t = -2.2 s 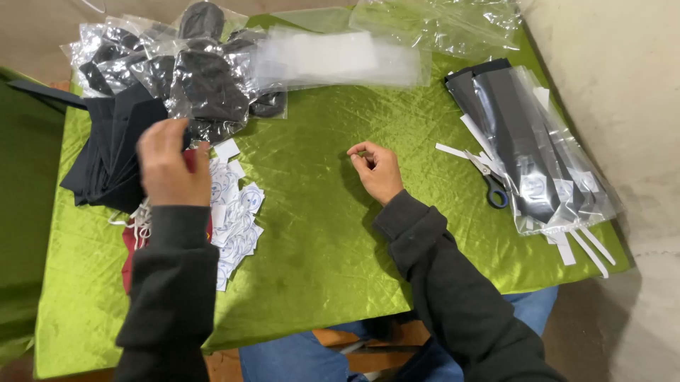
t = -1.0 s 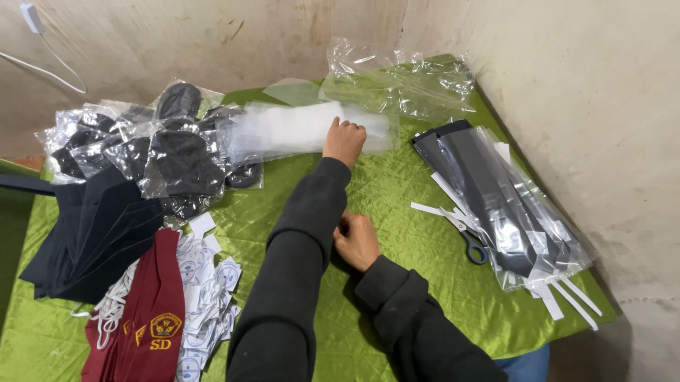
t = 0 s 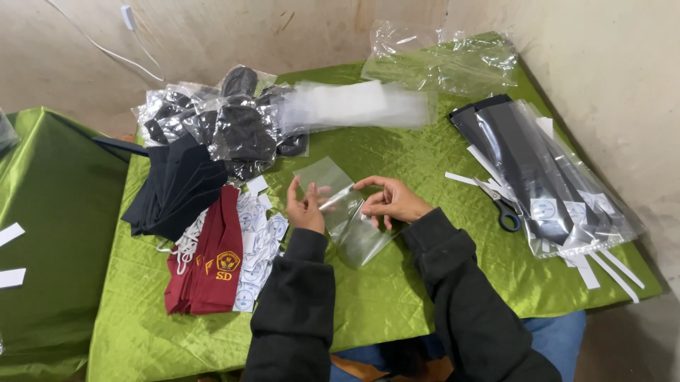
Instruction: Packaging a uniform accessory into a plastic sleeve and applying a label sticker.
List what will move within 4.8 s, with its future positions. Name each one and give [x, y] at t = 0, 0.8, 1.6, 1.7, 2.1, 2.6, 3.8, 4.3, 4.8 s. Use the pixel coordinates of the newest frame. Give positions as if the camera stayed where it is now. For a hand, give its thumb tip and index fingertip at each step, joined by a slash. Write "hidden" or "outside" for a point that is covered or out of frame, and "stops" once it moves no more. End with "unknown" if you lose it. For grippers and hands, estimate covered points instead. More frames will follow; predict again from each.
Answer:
clear plastic sleeve: [342, 210] [375, 206] [369, 195] stops
left hand: [309, 186]/[295, 177] [307, 200]/[279, 183] [181, 220]/[181, 212] [175, 221]/[181, 219] [177, 222]/[146, 210] [135, 225]/[126, 220] [135, 208]/[127, 193] [159, 242]/[151, 215] [185, 247]/[167, 191]
right hand: [364, 213]/[356, 187] [388, 224]/[389, 220] [380, 230]/[380, 217] [380, 228]/[380, 213] [390, 217]/[384, 212] [391, 218]/[387, 211] stops

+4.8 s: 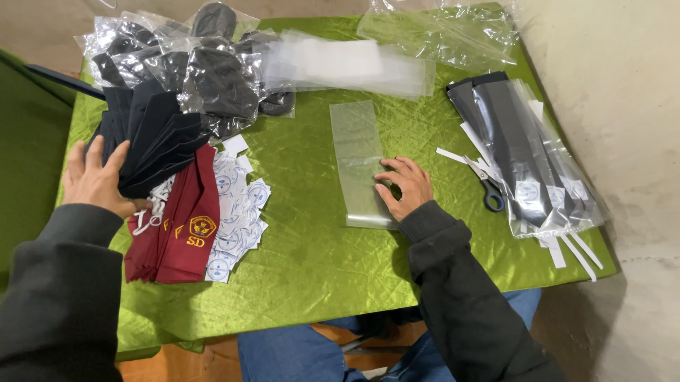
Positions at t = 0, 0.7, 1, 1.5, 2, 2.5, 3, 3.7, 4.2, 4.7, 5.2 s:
bundle of dark neckties: [146, 140] [147, 121] [134, 147] [125, 198] [129, 195] [133, 182] [135, 186] stops
dark necktie: hidden hidden hidden hidden hidden hidden hidden [86, 132] [99, 161] [62, 138] [340, 136]
left hand: [148, 208]/[126, 143] [177, 145]/[110, 88] [140, 170]/[126, 138] [72, 299]/[121, 254] [105, 203]/[82, 201] [96, 213]/[92, 209] [123, 201]/[109, 193] [59, 186]/[57, 169] [74, 182]/[41, 164] outside [326, 137]/[349, 133]
right hand: [379, 186]/[378, 180] [380, 186]/[378, 180] [380, 186]/[378, 180] [380, 185]/[379, 180] [381, 185]/[379, 179] [382, 186]/[380, 181] [380, 184]/[378, 178] [380, 184]/[379, 179] [380, 185]/[378, 179] [379, 182]/[378, 177] [399, 170]/[393, 155]

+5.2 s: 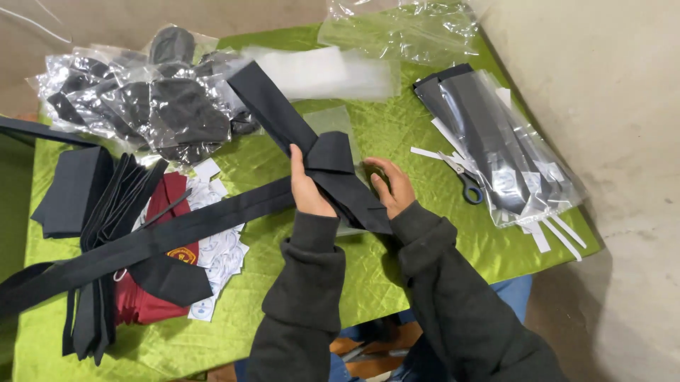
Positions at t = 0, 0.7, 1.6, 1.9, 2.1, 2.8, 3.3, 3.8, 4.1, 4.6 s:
dark necktie: [308, 149] [370, 195] [369, 189] [371, 181] [370, 183] [427, 146] [421, 144] [350, 146] [341, 161] [314, 158]
dark necktie: [159, 233] [162, 243] [168, 237] [168, 238] [169, 238] [135, 209] [118, 267] [139, 293] stops
left hand: [294, 152]/[318, 144] [355, 204]/[341, 160] [340, 191]/[335, 173] [339, 188]/[337, 180] [331, 183]/[332, 178] [87, 233]/[58, 214] [54, 279]/[15, 290] [360, 180]/[335, 137] [323, 156]/[322, 136] [272, 153]/[278, 130]
right hand: [373, 174]/[365, 160] [387, 163]/[396, 160] [361, 275]/[344, 224] [360, 254]/[342, 224] [368, 244]/[347, 224] [459, 151]/[471, 128] [447, 146]/[465, 126] [344, 150]/[351, 115] [338, 171]/[333, 144] [371, 175]/[366, 149]

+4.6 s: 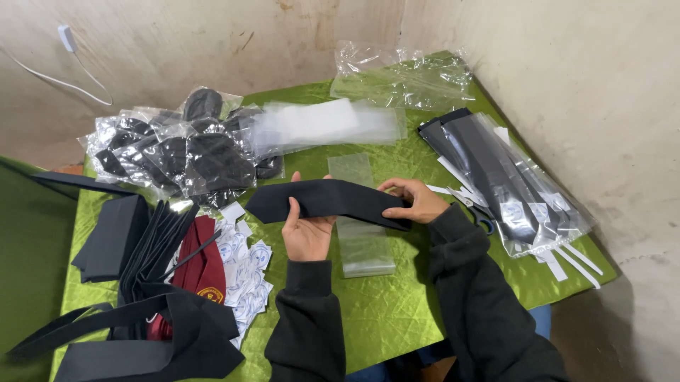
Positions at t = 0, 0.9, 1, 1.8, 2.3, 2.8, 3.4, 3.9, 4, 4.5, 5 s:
dark necktie: [329, 199] [310, 237] [311, 229] [315, 212] [341, 201] [351, 196] [369, 202] [365, 200] [366, 200] [365, 201] [352, 197]
left hand: [292, 196]/[296, 175] [348, 219]/[325, 196] [365, 224]/[331, 196] [334, 211]/[316, 194] [302, 225]/[300, 218] [265, 224]/[265, 204] [310, 209]/[284, 204] [355, 211]/[354, 209] [367, 215]/[365, 214] [371, 225]/[358, 203] [329, 203]/[334, 196]
right hand: [383, 213]/[377, 190] [350, 231]/[347, 183] [361, 221]/[346, 190] [351, 220]/[342, 202] [393, 169]/[375, 189] [445, 160]/[426, 153] [451, 150]/[426, 141] [435, 155]/[419, 147] [415, 166]/[406, 153] [402, 183]/[386, 184] [427, 159]/[423, 189]

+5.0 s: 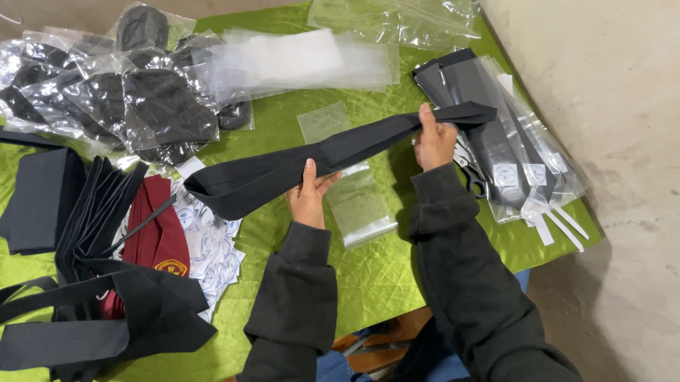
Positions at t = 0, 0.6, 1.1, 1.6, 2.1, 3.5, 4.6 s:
dark necktie: [338, 152] [336, 165] [339, 168] [342, 169] [344, 167] [339, 158] [380, 150]
left hand: [312, 159]/[317, 151] [339, 171]/[336, 163] [308, 166]/[325, 162] [327, 170]/[330, 163] [322, 167]/[317, 155] [313, 164]/[303, 136] [257, 166]/[234, 153]
right hand: [425, 108]/[418, 143] [343, 169]/[339, 159] [341, 174]/[340, 166] [342, 172]/[340, 172] [342, 173]/[344, 150] [338, 173]/[339, 176] [454, 114]/[503, 107]

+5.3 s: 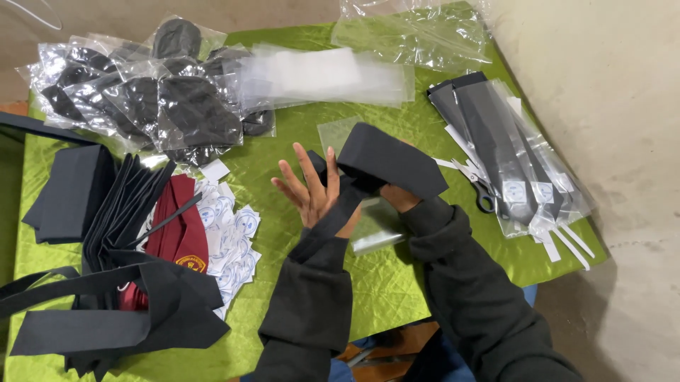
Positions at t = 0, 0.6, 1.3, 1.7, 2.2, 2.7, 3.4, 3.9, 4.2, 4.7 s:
dark necktie: [367, 170] [343, 180] [348, 171] [349, 178] [357, 170] [339, 171] [369, 172] [369, 156] [365, 157] [361, 162]
left hand: [365, 178]/[328, 146] [325, 179]/[335, 182] [261, 171]/[270, 159] [278, 170]/[288, 158] [308, 174]/[302, 159] [319, 183]/[294, 162] [339, 184]/[300, 153] [251, 169]/[256, 148] [247, 170]/[245, 154] [265, 167]/[248, 167]
right hand: [393, 161]/[378, 143] [383, 162]/[380, 143] [463, 121]/[463, 105] [459, 120]/[455, 110] [470, 116]/[477, 106] [446, 138]/[444, 130] [431, 135]/[479, 112] [470, 133]/[493, 123] [483, 131]/[508, 119] [476, 131]/[489, 117]

